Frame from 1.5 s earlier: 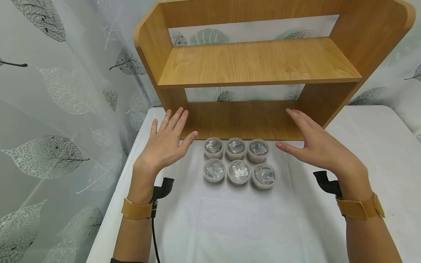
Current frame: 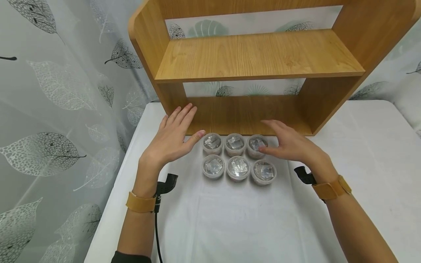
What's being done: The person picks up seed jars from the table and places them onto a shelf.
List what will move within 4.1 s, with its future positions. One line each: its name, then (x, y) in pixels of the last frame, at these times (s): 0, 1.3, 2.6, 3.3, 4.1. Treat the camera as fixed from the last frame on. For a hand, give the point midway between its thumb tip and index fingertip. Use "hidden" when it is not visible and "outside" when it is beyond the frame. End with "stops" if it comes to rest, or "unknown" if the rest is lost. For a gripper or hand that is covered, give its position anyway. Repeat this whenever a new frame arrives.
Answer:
clear lidded seed jar with yellow label: (257, 146) (255, 147) (284, 130) (312, 93) (327, 28)
right hand: (262, 136) (252, 146) (278, 131) (305, 89) (324, 21)

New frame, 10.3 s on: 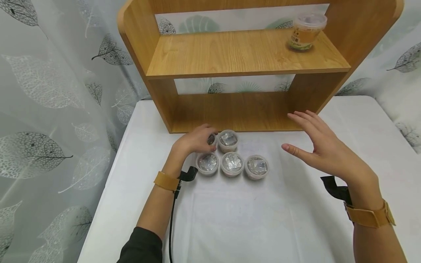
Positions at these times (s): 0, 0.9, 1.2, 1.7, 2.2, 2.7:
clear lidded seed jar with yellow label: (208, 141) (204, 133) (202, 128) (200, 102) (194, 65) (190, 37)
left hand: (219, 141) (214, 135) (212, 128) (212, 102) (208, 62) (204, 28)

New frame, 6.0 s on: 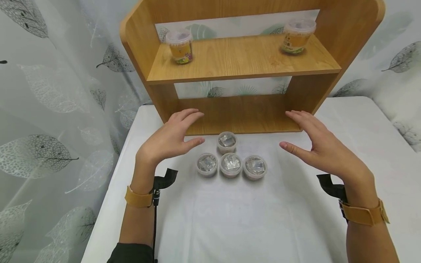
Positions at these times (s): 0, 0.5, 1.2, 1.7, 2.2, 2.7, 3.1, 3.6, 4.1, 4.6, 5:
clear lidded seed jar with yellow label: (227, 142) (227, 142) (227, 142) (227, 142) (229, 142) (230, 142) (228, 138) (223, 129) (218, 102) (225, 71) (232, 43)
left hand: (205, 128) (208, 132) (227, 137) (235, 142) (236, 146) (236, 146) (236, 142) (229, 131) (230, 102) (236, 70) (242, 42)

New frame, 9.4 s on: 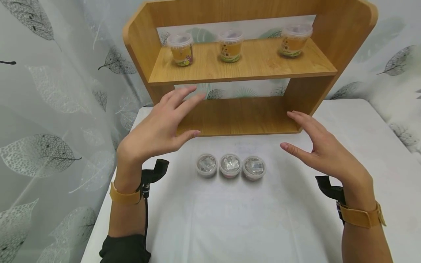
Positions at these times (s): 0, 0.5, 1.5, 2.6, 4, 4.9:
clear lidded seed jar with foil top: (254, 168) (254, 168) (254, 166) (257, 158) (267, 102) (268, 108)
left hand: (204, 116) (199, 124) (194, 125) (192, 126) (192, 128) unknown
right hand: (287, 131) (282, 133) (252, 168) (254, 160) (266, 99) (267, 104)

